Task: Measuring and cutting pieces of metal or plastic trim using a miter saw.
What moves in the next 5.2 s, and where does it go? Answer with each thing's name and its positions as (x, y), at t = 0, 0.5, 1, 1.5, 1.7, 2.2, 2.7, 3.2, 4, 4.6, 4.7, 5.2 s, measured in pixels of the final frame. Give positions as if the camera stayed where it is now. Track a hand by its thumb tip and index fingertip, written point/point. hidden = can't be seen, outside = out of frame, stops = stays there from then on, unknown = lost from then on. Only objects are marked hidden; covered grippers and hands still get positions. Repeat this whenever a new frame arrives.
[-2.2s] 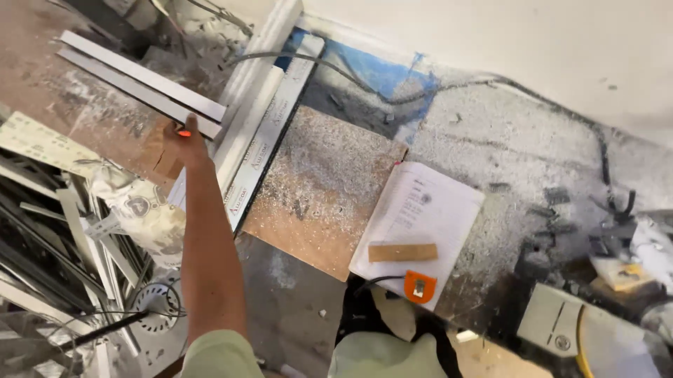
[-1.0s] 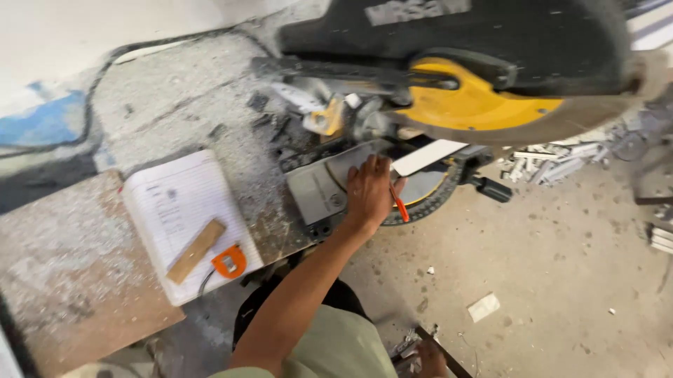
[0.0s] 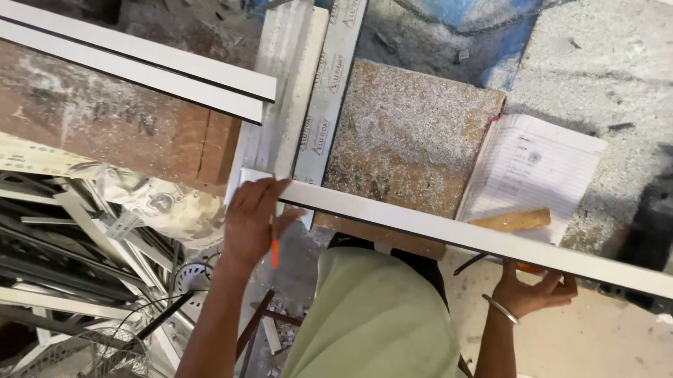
long white trim strip: (463, 235) (454, 239) (454, 239) (437, 242) (431, 237) (434, 235) (457, 244) (462, 228) (486, 223) (503, 221) stops
orange tape measure: (529, 268) (447, 289) (420, 281) (461, 257) (464, 259) (471, 248) (473, 252) (533, 255) (551, 241) (578, 236) (576, 235) (582, 231)
pen with orange cap: (274, 242) (408, 304) (353, 274) (255, 222) (321, 238) (337, 227) (325, 246) (264, 224) (395, 244) (433, 227) (435, 226) (511, 266)
left hand: (302, 212)/(289, 181) (445, 302)/(446, 270) (397, 265)/(397, 243) (247, 178)/(240, 166) (340, 208)/(328, 191) (359, 227)/(344, 200) (339, 218)/(343, 204) (265, 188)/(266, 189) (411, 211)/(413, 194) (444, 205)/(441, 197) (447, 204)/(441, 196) (520, 252)/(526, 247)
right hand: (513, 258)/(555, 262) (440, 302)/(468, 276) (418, 285)/(431, 240) (467, 244)/(478, 234) (468, 246)/(479, 237) (463, 240)/(474, 235) (467, 245)/(475, 237) (510, 247)/(528, 246) (521, 234)/(536, 238) (554, 235)/(567, 236) (554, 234)/(567, 238) (550, 242)/(563, 242)

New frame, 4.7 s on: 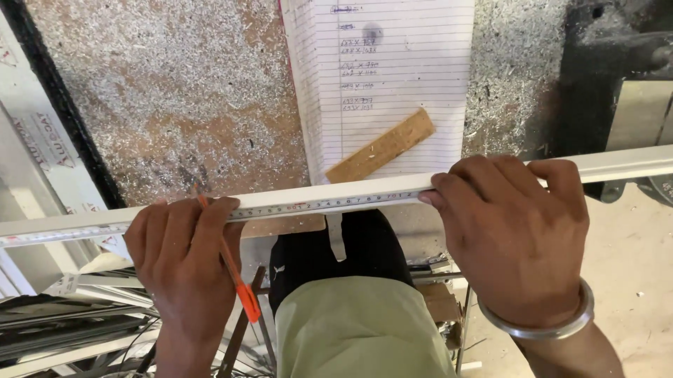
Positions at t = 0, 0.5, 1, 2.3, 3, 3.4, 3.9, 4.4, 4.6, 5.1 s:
long white trim strip: (352, 190) (354, 192) (353, 189) (360, 187) (364, 186) (371, 187) (378, 201) (378, 201) (466, 210) (533, 186)
orange tape measure: (444, 197) (453, 169) (465, 147) (478, 144) (486, 146) (507, 147) hidden outside outside hidden
pen with orange cap: (231, 265) (363, 285) (368, 269) (375, 261) (373, 265) (374, 274) outside outside outside (276, 362)
left hand: (243, 211)/(228, 204) (385, 238)/(380, 239) (383, 222)/(376, 226) (386, 215)/(382, 215) (385, 214)/(381, 217) (390, 219)/(388, 218) outside unknown
right hand: (423, 191)/(445, 191) (429, 200)/(448, 194) (438, 200)/(449, 190) (439, 218)/(446, 185) (436, 211)/(445, 184) (442, 196)/(453, 187) (414, 284)/(435, 254) (357, 351)/(394, 274) (447, 270)/(428, 249) (438, 285)/(528, 260)

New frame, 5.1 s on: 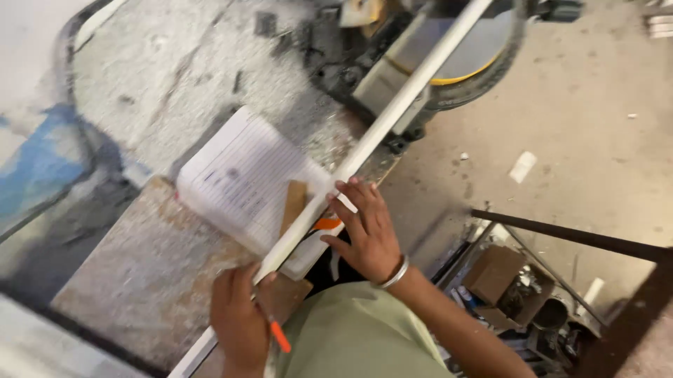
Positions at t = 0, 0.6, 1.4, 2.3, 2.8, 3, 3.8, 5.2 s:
long white trim strip: (363, 150) (375, 172) (368, 190) (392, 160) (441, 104) (461, 82) (451, 64) (374, 19)
orange tape measure: (330, 222) (322, 215) (318, 189) hidden hidden hidden (366, 219) (366, 219)
pen with orange cap: (271, 323) (253, 294) (265, 292) (262, 296) (333, 245) (363, 223) (499, 126) outside
left hand: (274, 271)/(258, 261) (297, 256)/(291, 249) (300, 248)/(294, 242) (297, 254)/(294, 251) unknown
right hand: (328, 235)/(336, 192) (316, 237)/(318, 215) (314, 226)/(320, 218) (326, 245)/(323, 222) unknown

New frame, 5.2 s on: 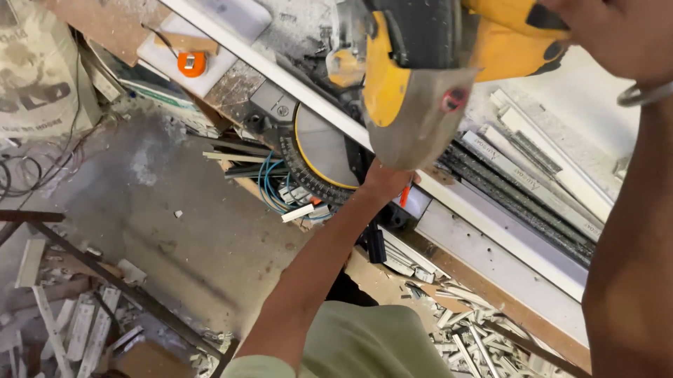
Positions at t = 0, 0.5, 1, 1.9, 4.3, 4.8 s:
long white trim strip: (360, 135) (373, 125) (364, 124) (408, 193) (378, 166) (378, 166)
short white trim piece: hidden hidden hidden hidden (144, 55) outside
pen with orange cap: (405, 194) hidden hidden (379, 198) (195, 153) outside
yellow and black miter saw head: hidden (450, 98) (431, 87) (374, 91) (353, 47) (353, 47)
left hand: (412, 175)/(419, 156) (416, 156)/(414, 133) (414, 148)/(406, 127) (384, 166)/(382, 161) (212, 108)/(197, 108) outside

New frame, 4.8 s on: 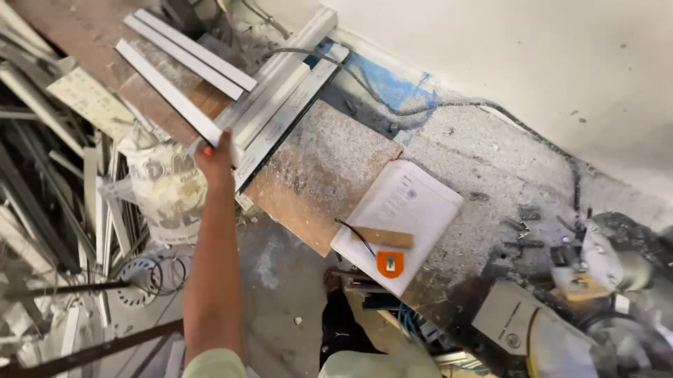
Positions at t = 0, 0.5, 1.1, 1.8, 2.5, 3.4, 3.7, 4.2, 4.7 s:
long white trim strip: outside outside outside outside (366, 256) (392, 243) (392, 243) (355, 229) (410, 289)
short white trim piece: (168, 91) (229, 71) (229, 91) (229, 113) stops
orange tape measure: (390, 264) (390, 264) (390, 264) (390, 264) (390, 264) (319, 279) (330, 277) (397, 274) hidden
pen with orange cap: (208, 151) (252, 132) outside outside (195, 173) (279, 238) (265, 204) (242, 189) (233, 198)
left hand: (229, 131)/(224, 135) (253, 120)/(245, 116) outside (536, 370)/(525, 350) (226, 163)/(221, 151) (313, 251)/(324, 241) (298, 218)/(305, 211) (258, 161)/(259, 153) (290, 215)/(293, 202)

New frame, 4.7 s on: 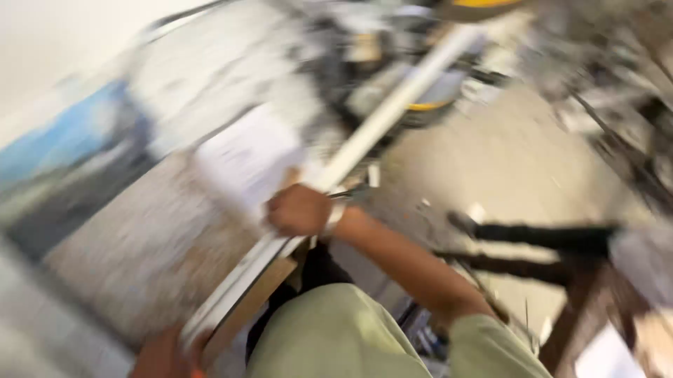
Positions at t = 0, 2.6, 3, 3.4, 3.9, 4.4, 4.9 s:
long white trim strip: (352, 152) hidden hidden hidden (133, 139) (121, 130) (173, 110)
orange tape measure: hidden hidden hidden hidden (246, 125) (227, 65) (271, 52)
pen with orange cap: (197, 372) hidden hidden hidden (106, 210) (93, 202) (126, 192)

